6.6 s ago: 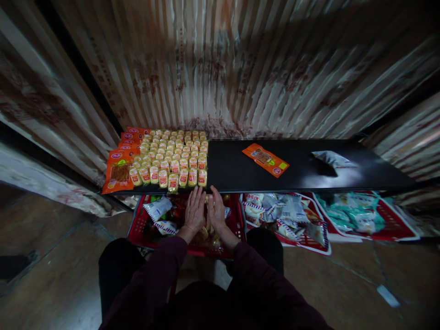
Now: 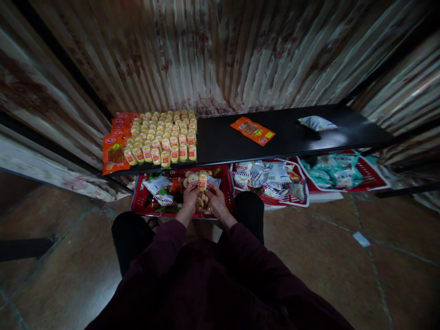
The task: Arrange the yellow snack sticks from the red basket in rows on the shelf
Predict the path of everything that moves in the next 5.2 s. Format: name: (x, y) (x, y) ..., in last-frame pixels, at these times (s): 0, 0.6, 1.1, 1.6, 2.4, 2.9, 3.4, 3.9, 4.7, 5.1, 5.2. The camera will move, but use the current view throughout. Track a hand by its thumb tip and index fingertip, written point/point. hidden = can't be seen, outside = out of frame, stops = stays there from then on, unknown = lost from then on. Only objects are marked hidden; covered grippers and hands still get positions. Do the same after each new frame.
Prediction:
yellow snack stick with red label: (203, 182) (206, 176) (207, 175) (204, 176) (204, 178) (207, 174) (209, 167) (208, 164) (207, 159) stops
right hand: (205, 190)/(206, 182) (207, 185)/(208, 176) (208, 184)/(209, 175) (211, 186)/(207, 176) (212, 187)/(208, 176) (215, 183)/(211, 173) (216, 177)/(212, 168) (214, 172)/(210, 167) (211, 164)/(209, 161) (210, 161)/(209, 159) (210, 160)/(209, 158)

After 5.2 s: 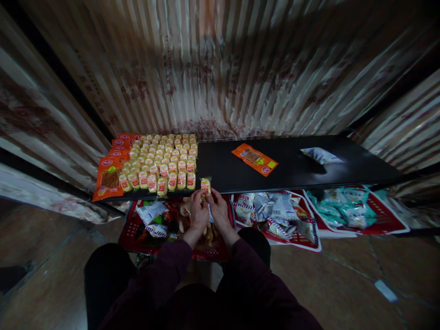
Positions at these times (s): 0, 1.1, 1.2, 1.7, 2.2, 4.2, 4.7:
yellow snack stick with red label: (206, 187) (207, 175) (206, 173) (207, 166) (205, 160) hidden hidden
left hand: (206, 201)/(207, 192) (204, 186)/(207, 177) (204, 185)/(207, 176) (206, 179)/(208, 170) (207, 167)/(208, 163) unknown
right hand: (209, 193)/(207, 189) (209, 180)/(209, 176) (209, 179)/(209, 175) (208, 172)/(208, 169) (208, 165)/(207, 162) unknown

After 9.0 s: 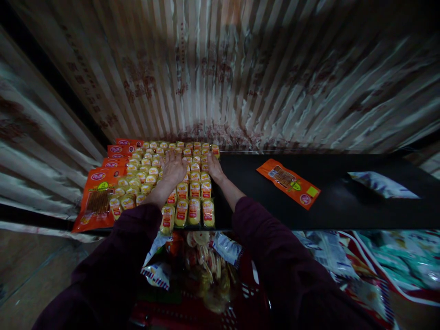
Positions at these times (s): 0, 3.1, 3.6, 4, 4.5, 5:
yellow snack stick with red label: hidden hidden hidden (206, 276) (207, 262) (207, 271)
left hand: (184, 159)/(181, 154) (204, 289)/(204, 274) (203, 279)/(202, 278) (201, 278)/(203, 276) (207, 276)/(203, 259) (210, 280)/(207, 258)
right hand: (208, 152)/(207, 151) (202, 269)/(200, 272) (203, 268)/(206, 276) unknown

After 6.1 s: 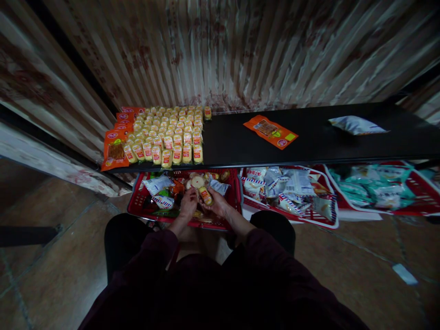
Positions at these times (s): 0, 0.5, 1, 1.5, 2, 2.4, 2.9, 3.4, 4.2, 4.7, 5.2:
left hand: (196, 198)/(197, 190) (199, 198)/(201, 195) (196, 197)/(195, 195) (199, 197)/(199, 196) (201, 196)/(200, 195) (199, 195)/(198, 192) (201, 192)/(200, 192) (196, 194)/(200, 195) (205, 200)/(199, 193) (204, 204)/(203, 195) (204, 203)/(206, 193)
right hand: (208, 186)/(201, 192) (203, 189)/(198, 197) (210, 185)/(203, 192) (209, 191)/(207, 191) (207, 195)/(208, 192) (205, 194)/(209, 193) (207, 195)/(206, 192) (206, 195)/(206, 193) (206, 195)/(207, 197) (207, 198)/(207, 196) (210, 197)/(211, 192)

